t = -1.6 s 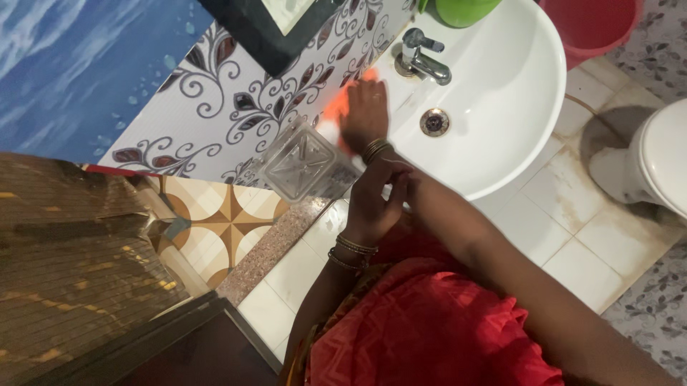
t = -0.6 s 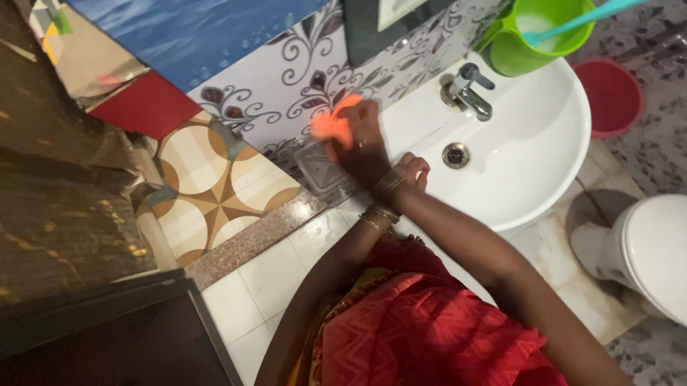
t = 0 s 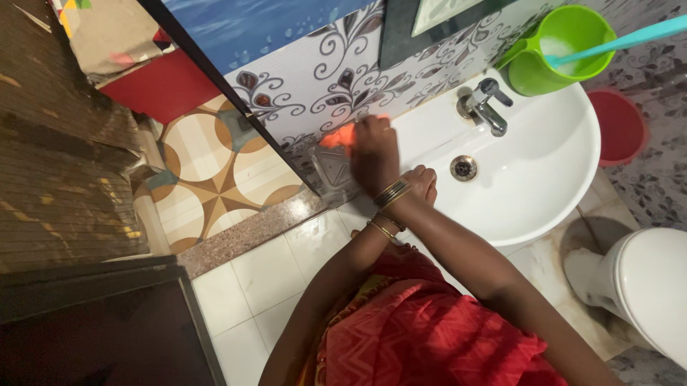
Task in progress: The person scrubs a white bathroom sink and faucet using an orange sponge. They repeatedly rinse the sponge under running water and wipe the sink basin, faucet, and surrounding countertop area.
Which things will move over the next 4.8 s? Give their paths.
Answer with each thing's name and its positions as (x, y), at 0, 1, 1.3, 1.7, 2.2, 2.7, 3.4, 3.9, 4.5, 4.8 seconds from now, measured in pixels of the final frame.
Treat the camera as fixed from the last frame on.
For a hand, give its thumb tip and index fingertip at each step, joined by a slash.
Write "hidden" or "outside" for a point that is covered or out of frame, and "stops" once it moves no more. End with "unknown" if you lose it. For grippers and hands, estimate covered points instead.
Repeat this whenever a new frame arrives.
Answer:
orange sponge cloth: (343, 137) (336, 154) (344, 169) (353, 157) (357, 156) (334, 163) (365, 166) (356, 159) (341, 150) (330, 157)
right hand: (355, 147)/(356, 141) (353, 152)/(353, 148) (344, 171)/(337, 171) (339, 166)/(331, 158) (342, 164)/(335, 150) (329, 170)/(319, 157) (346, 183)/(342, 180) (354, 168)/(354, 167) (347, 160)/(341, 155) (335, 167)/(327, 166)

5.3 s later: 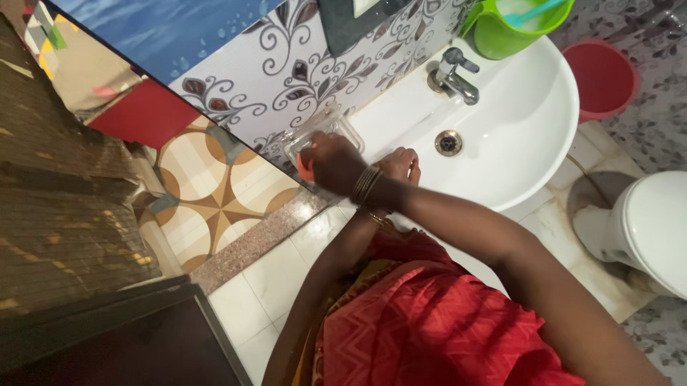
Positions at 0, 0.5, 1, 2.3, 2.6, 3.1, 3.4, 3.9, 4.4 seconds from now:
orange sponge cloth: (308, 166) (324, 147) (303, 154) (320, 163) (315, 155) (310, 157) (302, 159) (326, 158) (318, 169)
right hand: (317, 164)/(309, 163) (338, 140)/(335, 135) (317, 166)/(309, 157) (328, 165)/(328, 168) (322, 154)/(319, 152) (326, 167)/(318, 156) (304, 164)/(299, 153) (327, 164)/(326, 164) (320, 175)/(316, 173)

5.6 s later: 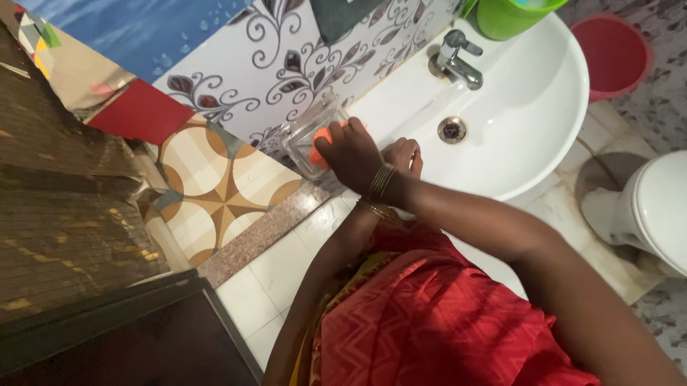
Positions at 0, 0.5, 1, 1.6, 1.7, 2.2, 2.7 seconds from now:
orange sponge cloth: (323, 148) (321, 143) (316, 140) (310, 146) (312, 144) (304, 151) (304, 142)
right hand: (334, 155)/(327, 148) (331, 150)/(327, 144) (327, 142)/(321, 135) (321, 146)/(311, 139) (315, 152)/(300, 145) stops

